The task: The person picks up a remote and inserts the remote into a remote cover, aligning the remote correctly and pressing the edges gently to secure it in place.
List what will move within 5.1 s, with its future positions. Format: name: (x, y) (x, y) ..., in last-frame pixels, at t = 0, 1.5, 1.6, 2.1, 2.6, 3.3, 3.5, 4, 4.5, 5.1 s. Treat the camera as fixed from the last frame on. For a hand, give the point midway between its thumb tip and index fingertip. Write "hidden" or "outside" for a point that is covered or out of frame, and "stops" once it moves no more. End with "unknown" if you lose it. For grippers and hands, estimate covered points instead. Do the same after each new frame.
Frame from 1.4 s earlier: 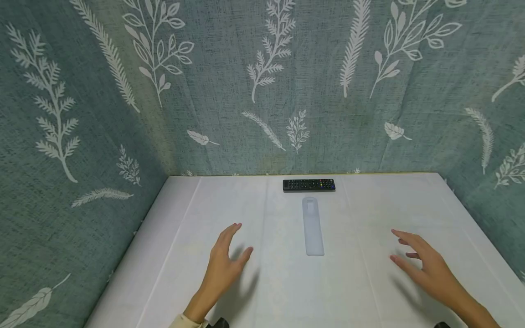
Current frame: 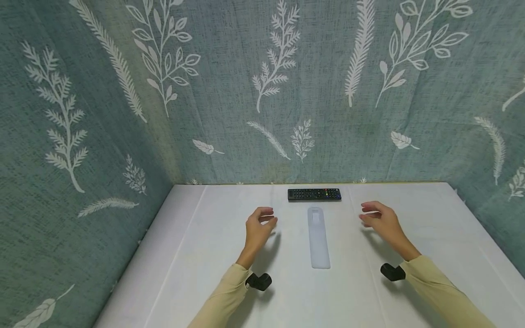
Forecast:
black remote control: (314, 194) (315, 195) (315, 195) (313, 193) (315, 191) (312, 191) (311, 191) (312, 199) (312, 204) (314, 208)
left hand: (268, 213) (282, 193) (281, 193) (279, 192) (279, 188) (276, 187) (276, 187) (290, 195) (293, 193) (298, 193)
right hand: (352, 209) (331, 193) (331, 193) (331, 192) (333, 190) (332, 194) (330, 197) (323, 211) (320, 217) (308, 211)

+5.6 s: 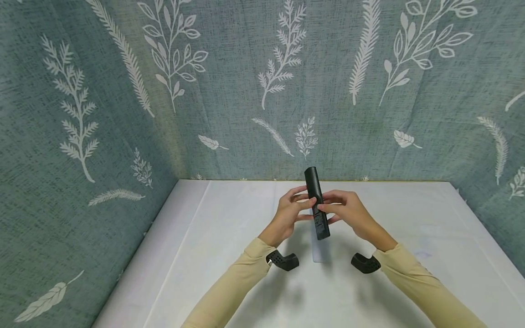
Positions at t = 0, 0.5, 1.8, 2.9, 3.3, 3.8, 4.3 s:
black remote control: (317, 202) (319, 195) (319, 184) (319, 183) (319, 186) (317, 189) (315, 189)
left hand: (304, 191) (303, 188) (304, 178) (307, 182) (307, 184) (305, 187) (306, 191)
right hand: (310, 201) (316, 194) (317, 179) (316, 179) (316, 182) (314, 186) (314, 190)

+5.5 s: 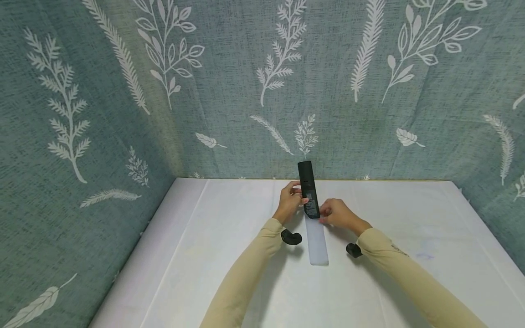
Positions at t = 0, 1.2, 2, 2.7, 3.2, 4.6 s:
black remote control: (308, 190) (312, 190) (316, 186) (321, 182) (322, 181) (321, 186)
right hand: (312, 218) (311, 207) (314, 196) (320, 191) stops

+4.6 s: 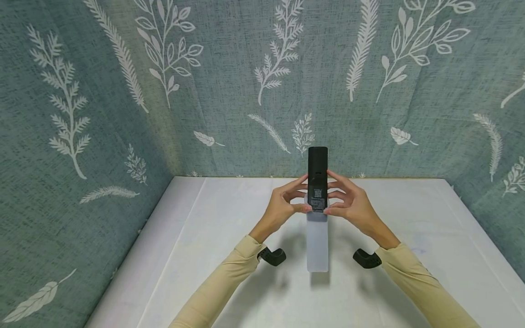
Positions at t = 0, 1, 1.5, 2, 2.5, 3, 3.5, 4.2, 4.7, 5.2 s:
black remote control: (317, 182) (315, 185) (314, 186) (315, 188) (314, 188) (314, 190) (314, 194) (315, 198) stops
translucent silicone remote cover: (317, 235) (314, 236) (313, 237) (314, 238) (313, 239) (312, 239) (310, 246) (312, 251) stops

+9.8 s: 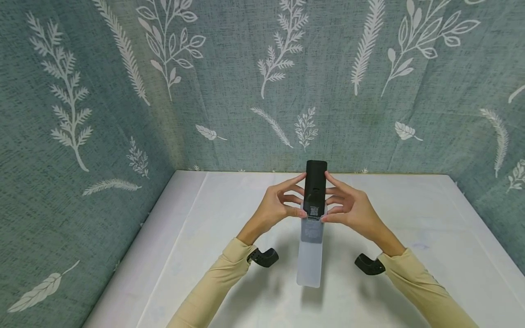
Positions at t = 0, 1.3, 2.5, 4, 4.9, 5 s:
black remote control: (314, 200) (315, 200) (310, 208) (316, 210) stops

